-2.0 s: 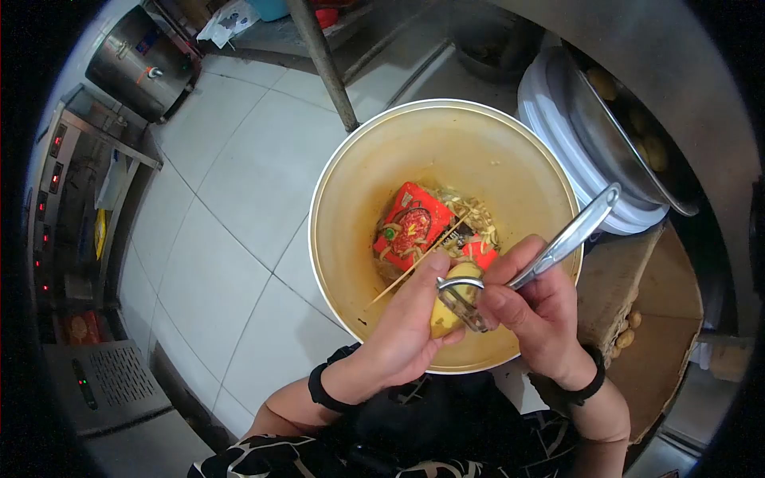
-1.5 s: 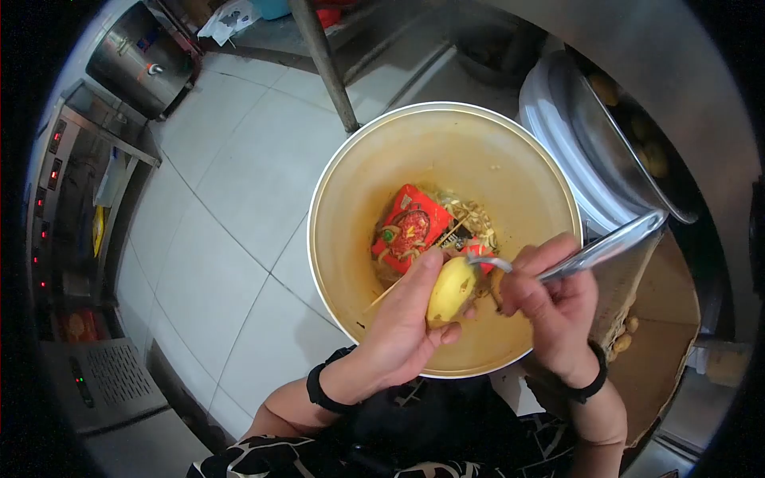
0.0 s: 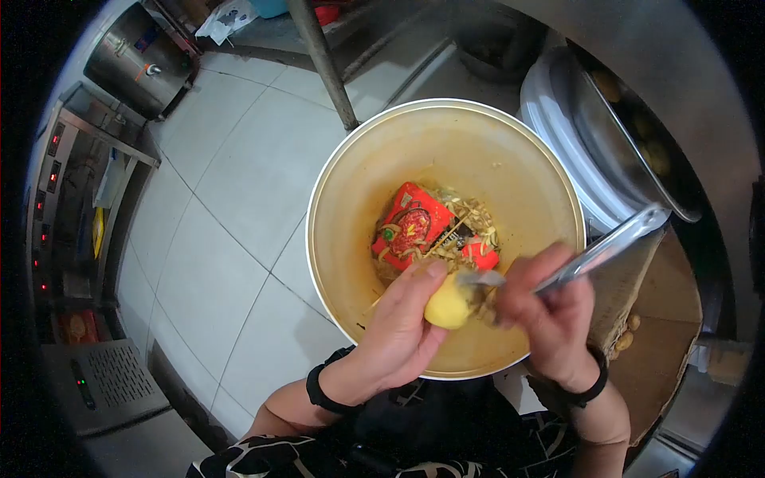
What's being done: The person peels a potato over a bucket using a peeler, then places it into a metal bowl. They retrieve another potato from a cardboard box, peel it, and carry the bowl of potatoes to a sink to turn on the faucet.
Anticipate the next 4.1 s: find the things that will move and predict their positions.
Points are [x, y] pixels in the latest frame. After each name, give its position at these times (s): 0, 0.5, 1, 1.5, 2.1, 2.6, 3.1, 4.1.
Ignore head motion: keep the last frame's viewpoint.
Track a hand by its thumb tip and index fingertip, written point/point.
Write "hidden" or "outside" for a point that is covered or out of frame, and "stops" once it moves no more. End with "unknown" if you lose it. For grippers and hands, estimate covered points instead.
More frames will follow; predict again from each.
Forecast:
metal Y-shaped peeler: [562, 272] [567, 255] [566, 259] [572, 262] [562, 267] [547, 235] [554, 265] [544, 229]
smaller yellow potato: [451, 301] [454, 305] [451, 301] [447, 291] [454, 302] [460, 307] [453, 303] [464, 309]
left hand: [433, 264]/[460, 261] [433, 269]/[460, 268] [435, 266]/[460, 269] [416, 251]/[462, 252] [436, 257]/[466, 264] [445, 268]/[453, 282] [478, 325]/[459, 273] [470, 326]/[458, 277]
right hand: [511, 283]/[518, 272] [510, 293]/[522, 279] [509, 292]/[519, 272] [545, 262]/[540, 254] [526, 287]/[524, 281] [520, 250]/[515, 246] [518, 283]/[512, 280] [517, 253]/[518, 245]

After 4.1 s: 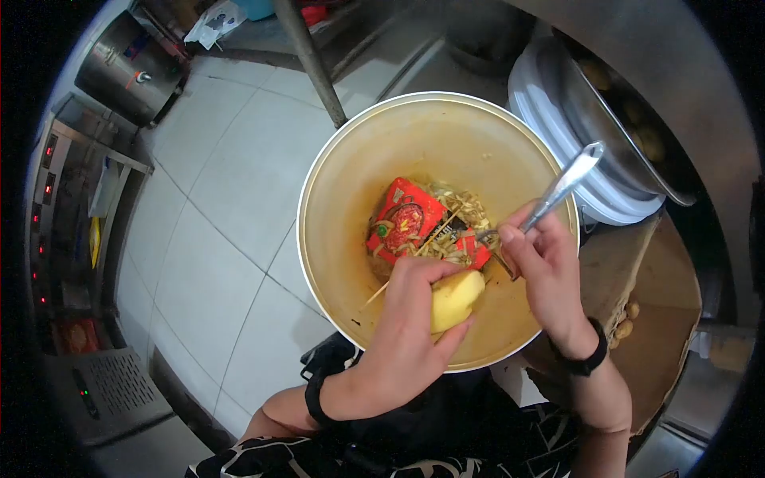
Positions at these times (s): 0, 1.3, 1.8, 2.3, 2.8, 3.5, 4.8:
metal Y-shaped peeler: [534, 215] [558, 229] [555, 236] [522, 278] [566, 230] [562, 229] [547, 215]
smaller yellow potato: [455, 300] [438, 291] [435, 278] [445, 279] [443, 281] stops
left hand: [463, 317]/[447, 267] [413, 244]/[458, 260] [415, 241]/[453, 251] [417, 251]/[452, 249] [422, 250]/[457, 257] [417, 243]/[462, 250] [420, 248]/[456, 254]
right hand: [507, 241]/[508, 233] [521, 241]/[523, 236] [507, 248]/[508, 240] [465, 307]/[477, 283] [519, 235]/[526, 231] [511, 240]/[517, 234] [504, 231]/[507, 234]

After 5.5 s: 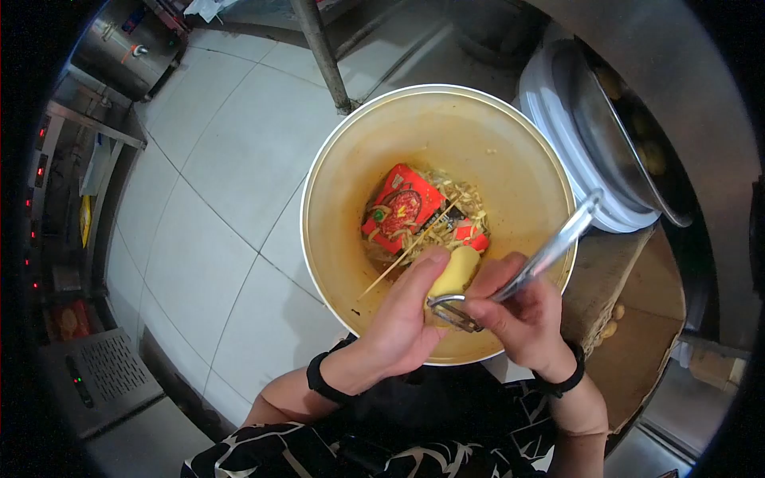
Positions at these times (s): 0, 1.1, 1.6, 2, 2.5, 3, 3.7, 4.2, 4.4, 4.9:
metal Y-shaped peeler: [520, 281] [561, 278] [557, 237] [544, 266] [566, 284] [579, 237] [578, 252] [558, 268] [570, 304] [678, 270]
smaller yellow potato: [452, 282] [453, 295] [455, 270] [462, 286] [466, 298] [462, 285] [462, 286] [436, 286] [443, 289] [641, 249]
left hand: [433, 253]/[471, 254] [427, 252]/[469, 266] [441, 260]/[470, 243] [480, 315]/[475, 260] [480, 321]/[473, 271] [469, 306]/[465, 252] [454, 287]/[463, 249] [450, 315]/[431, 257] [453, 316]/[439, 264] [469, 322]/[469, 266]
right hand: [469, 316]/[476, 301] [516, 296]/[522, 292] [565, 228]/[554, 240] [560, 258]/[543, 266] [527, 291]/[537, 276] [530, 246]/[537, 243] [530, 254]/[538, 250] [522, 250]/[508, 251] [529, 280]/[518, 264] [609, 287]/[672, 233]

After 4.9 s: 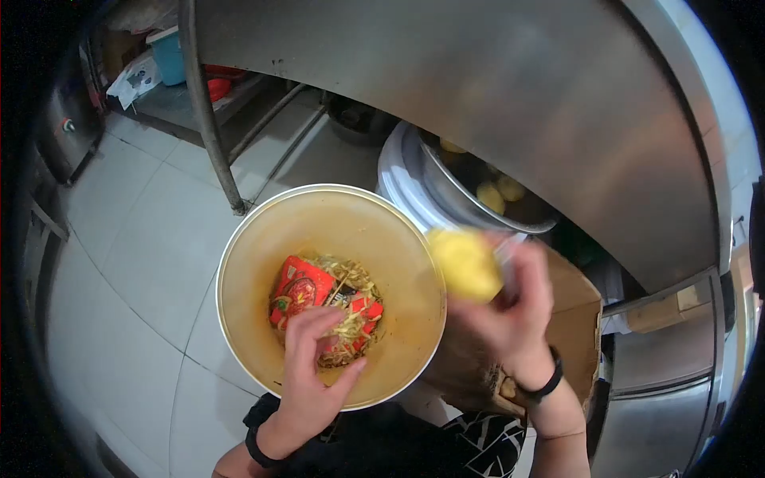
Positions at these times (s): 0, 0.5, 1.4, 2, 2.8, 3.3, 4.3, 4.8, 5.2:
metal Y-shaped peeler: [506, 265] [559, 281] [496, 356] [531, 311] [392, 315] [408, 289] [393, 325] [413, 290] [401, 273]
larger pale-fleshed potato: hidden hidden [495, 363] [512, 332] [320, 332] [323, 334] [328, 336] [332, 336] [344, 348]
left hand: [360, 362]/[341, 318] [362, 347]/[363, 330] [333, 335]/[326, 321] [350, 338]/[347, 316] [292, 315]/[323, 296] [295, 310]/[323, 299] [302, 315]/[326, 304] [307, 315]/[333, 305] [316, 316]/[338, 307]
right hand: [450, 300]/[486, 243] [568, 297]/[560, 284] [500, 372]/[500, 356] [520, 335]/[501, 317] [403, 323]/[395, 306] [406, 281]/[385, 291] [364, 344]/[368, 332] [384, 298]/[390, 291] [380, 291]/[386, 284]

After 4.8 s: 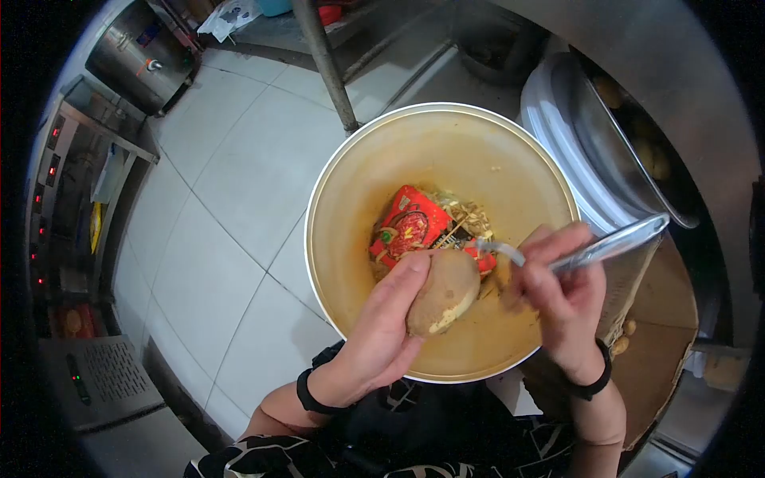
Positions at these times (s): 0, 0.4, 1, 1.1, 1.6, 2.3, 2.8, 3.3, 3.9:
metal Y-shaped peeler: [568, 259] [548, 232] [547, 226] [560, 222] [527, 241] [547, 232] [547, 227] [526, 319] [583, 261]
larger pale-fleshed potato: [443, 293] [454, 312] [458, 321] [449, 307] [453, 318] [446, 306] [464, 325] [449, 289] [441, 291]
left hand: [418, 259]/[453, 252] [430, 263]/[460, 256] [433, 276]/[459, 273] [421, 270]/[452, 270] [429, 266]/[461, 274] [418, 267]/[460, 269] [432, 273]/[467, 277] [414, 256]/[456, 254] [409, 256]/[455, 256]
right hand: [528, 261]/[538, 254] [516, 248]/[526, 241] [518, 250]/[525, 244] [518, 250]/[524, 247] [500, 266]/[503, 264] [512, 256]/[516, 244] [520, 238]/[526, 230] [456, 341]/[467, 326] [512, 277]/[522, 264]

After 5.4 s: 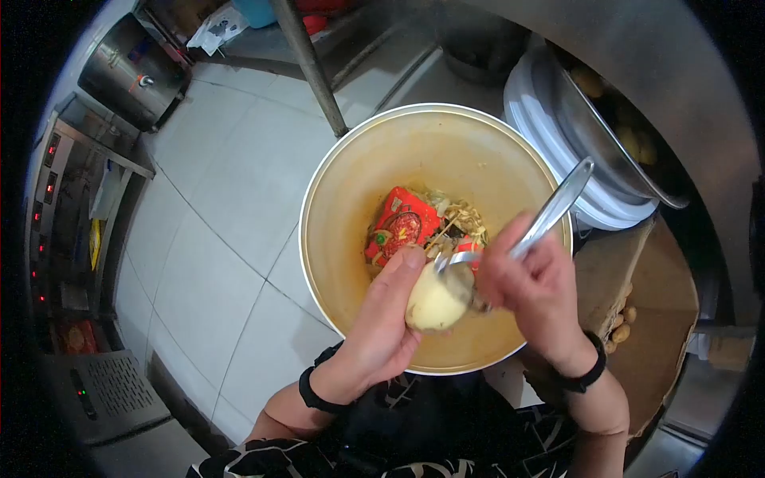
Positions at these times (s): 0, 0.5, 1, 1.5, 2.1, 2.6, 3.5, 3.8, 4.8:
metal Y-shaped peeler: [524, 243] [543, 260] [553, 221] [508, 269] [513, 254] [511, 266] [545, 209] [510, 272] [504, 269]
larger pale-fleshed potato: [439, 296] [435, 279] [442, 301] [435, 285] [433, 287] [433, 282] [430, 292] [432, 286] [431, 284]
left hand: [396, 252]/[436, 263] [401, 248]/[447, 250] [397, 255]/[443, 258] [400, 254]/[448, 254] [396, 251]/[445, 249] [394, 249]/[448, 251] [402, 258]/[454, 262] [398, 249]/[448, 252] [396, 249]/[446, 250]
right hand: [494, 258]/[497, 251] [489, 286]/[497, 272] [505, 252]/[512, 243] [460, 299]/[471, 282] [468, 278]/[475, 267] [465, 290]/[471, 279] [501, 234]/[505, 231] [449, 312]/[457, 291] [453, 303]/[458, 290]

